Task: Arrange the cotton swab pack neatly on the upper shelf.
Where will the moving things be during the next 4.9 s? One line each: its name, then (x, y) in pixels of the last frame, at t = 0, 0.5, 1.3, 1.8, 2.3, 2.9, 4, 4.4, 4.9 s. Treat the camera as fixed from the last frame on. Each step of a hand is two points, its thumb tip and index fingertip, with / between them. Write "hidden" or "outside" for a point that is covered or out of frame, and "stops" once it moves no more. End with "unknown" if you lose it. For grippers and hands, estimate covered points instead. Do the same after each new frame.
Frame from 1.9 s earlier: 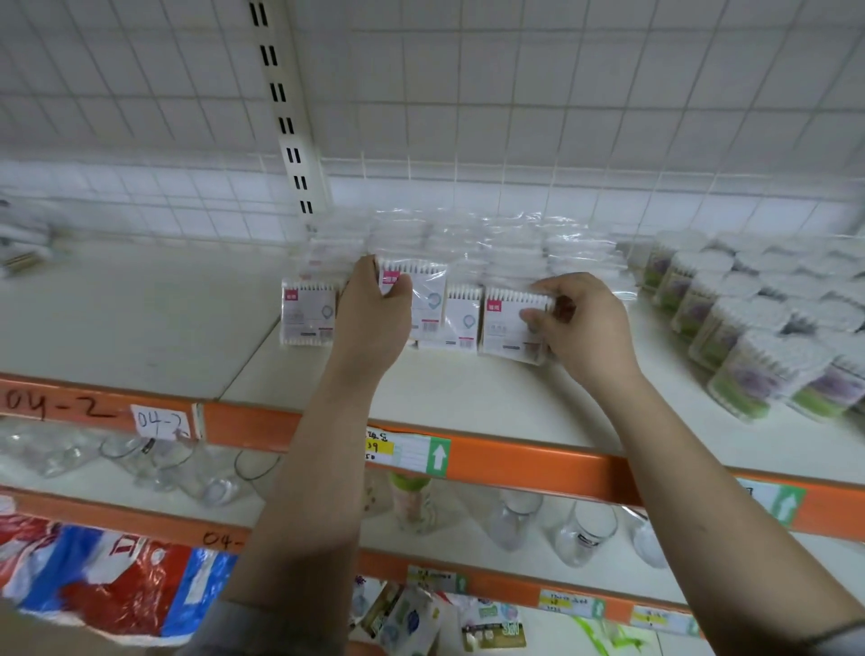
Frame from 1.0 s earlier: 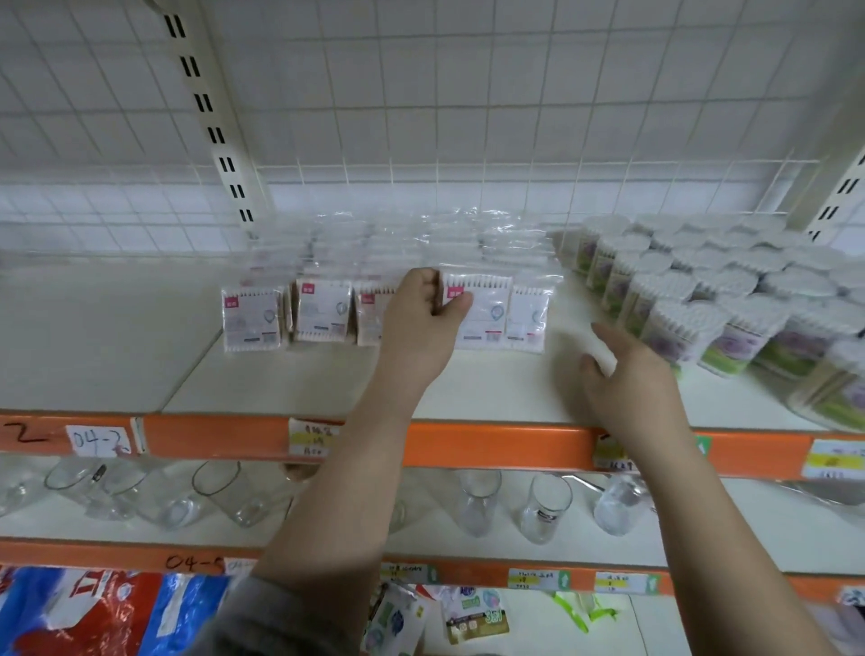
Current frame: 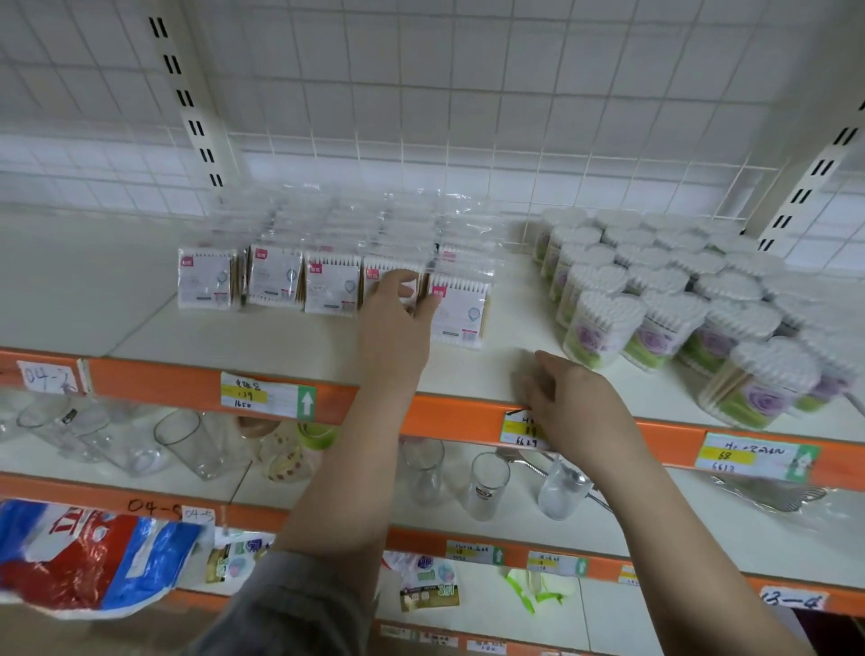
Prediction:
left hand: (435, 289)/(414, 271) (307, 289)/(318, 287) outside outside outside outside outside outside outside
right hand: (528, 373)/(536, 385) (450, 389)/(461, 384) (0, 451)/(54, 388) outside outside outside outside outside outside

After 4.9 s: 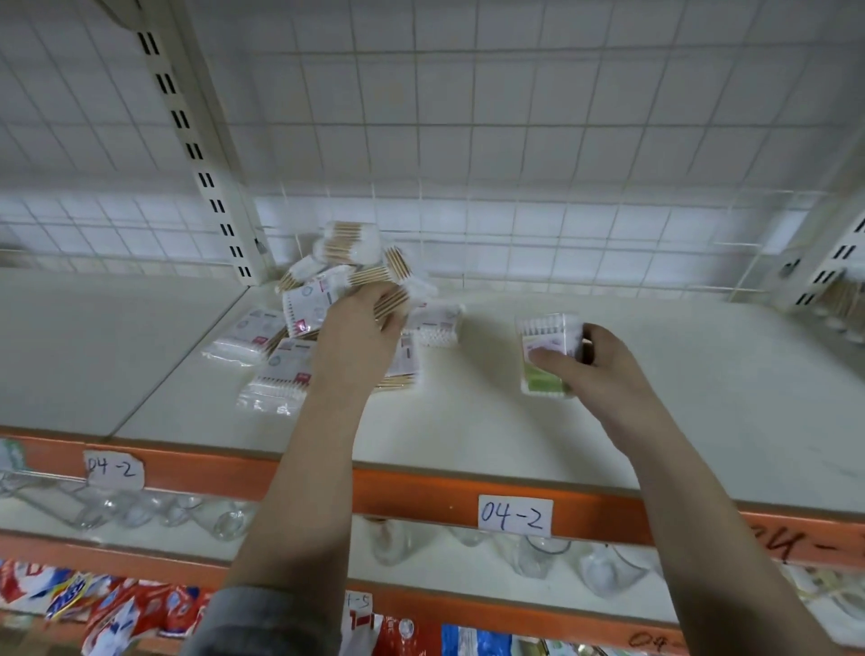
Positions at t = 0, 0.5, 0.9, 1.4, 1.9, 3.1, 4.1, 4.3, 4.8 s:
round cotton swab tub with green and purple label: (550, 356) (607, 404) (755, 497) outside outside outside outside outside outside
flat cotton swab pack with pink logo: (396, 300) (446, 320) (563, 368) outside outside outside outside outside outside
left hand: (399, 306)/(393, 281) (439, 326)/(446, 293) (541, 366)/(558, 333) outside outside outside outside outside outside
right hand: (527, 352)/(538, 338) (575, 393)/(602, 380) (720, 492)/(761, 484) outside outside outside outside outside outside

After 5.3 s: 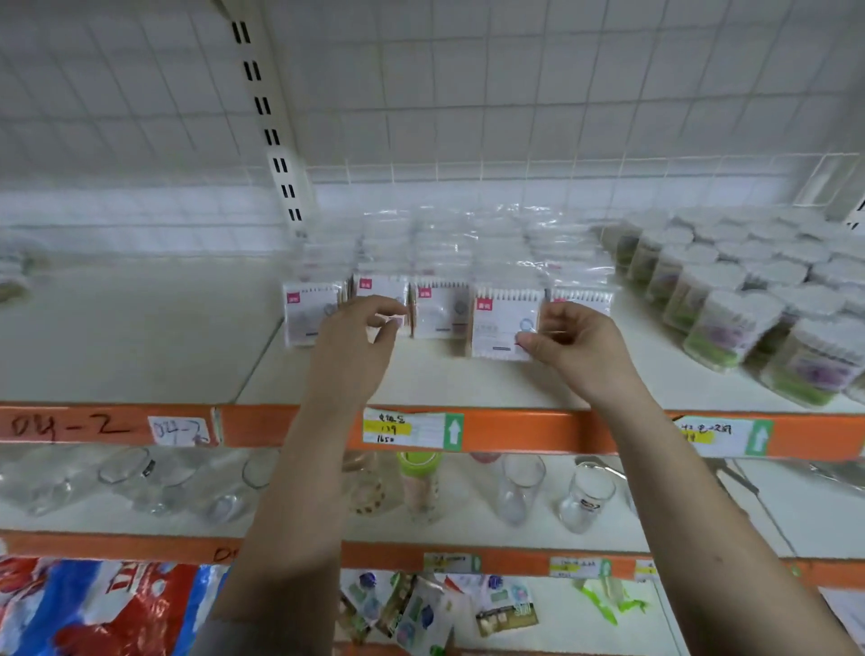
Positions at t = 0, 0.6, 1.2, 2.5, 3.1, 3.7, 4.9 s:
left hand: (393, 316)/(409, 311) (383, 312)/(395, 306) (350, 311)/(359, 303) outside outside outside outside
right hand: (518, 336)/(528, 320) (524, 332)/(527, 314) (511, 338)/(505, 342) (19, 412)/(69, 361) outside outside outside

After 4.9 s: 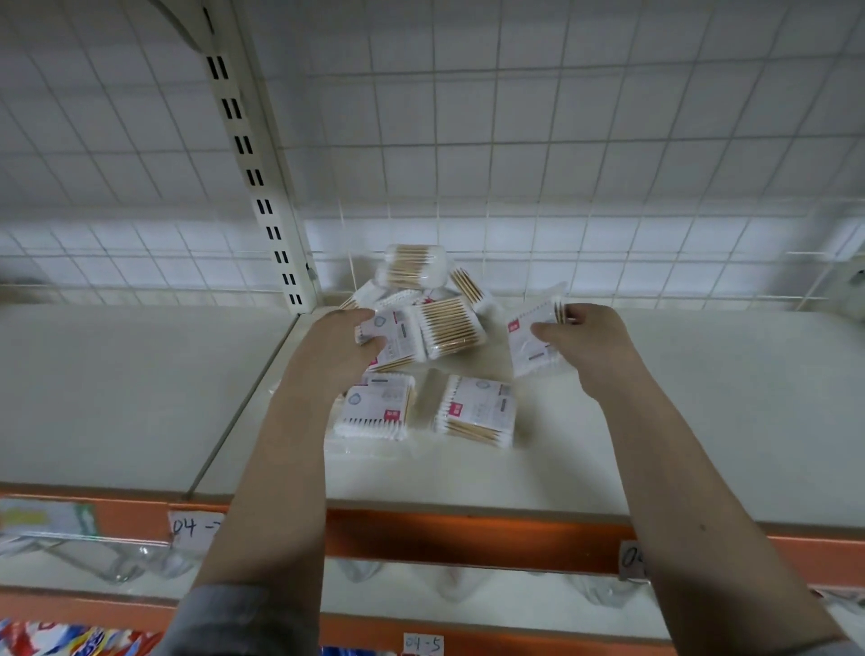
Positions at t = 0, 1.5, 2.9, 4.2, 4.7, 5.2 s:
flat cotton swab pack with pink logo: (537, 334) outside outside outside outside outside
flat cotton swab pack with pink logo: (391, 338) (769, 417) outside outside outside outside
left hand: (380, 329)/(373, 301) (761, 401)/(757, 375) outside outside outside outside
right hand: (538, 332)/(543, 332) outside outside outside outside outside

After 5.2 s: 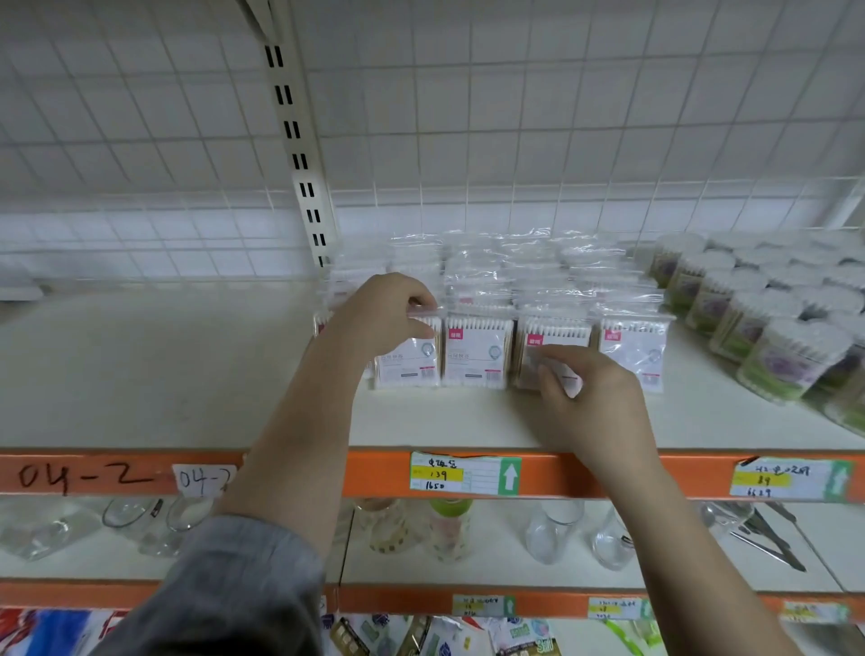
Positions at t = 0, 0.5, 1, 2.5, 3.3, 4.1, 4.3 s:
left hand: (432, 332)/(432, 304) (353, 307)/(362, 298) (178, 384)/(203, 367) outside outside outside outside
right hand: (546, 367)/(533, 357) (519, 386)/(496, 358) (383, 424)/(373, 377) outside outside outside outside

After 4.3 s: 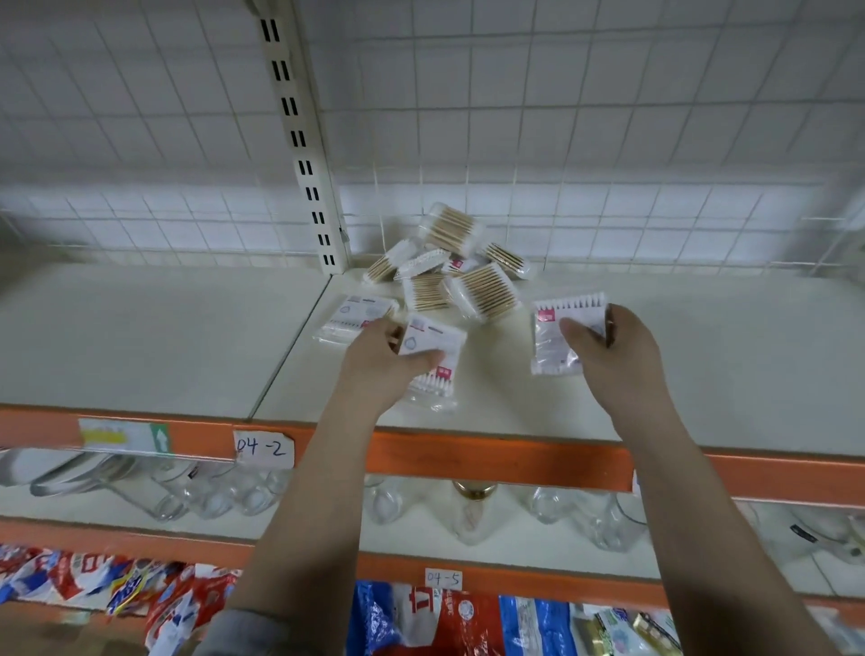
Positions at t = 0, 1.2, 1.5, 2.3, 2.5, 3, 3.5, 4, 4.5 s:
flat cotton swab pack with pink logo: (568, 334) outside outside outside outside outside outside outside outside
flat cotton swab pack with pink logo: (431, 357) (840, 392) outside outside outside outside outside stops
left hand: (443, 348)/(415, 335) (837, 386)/(821, 366) outside outside outside outside outside outside outside
right hand: (568, 317)/(574, 324) outside outside outside outside outside outside outside outside

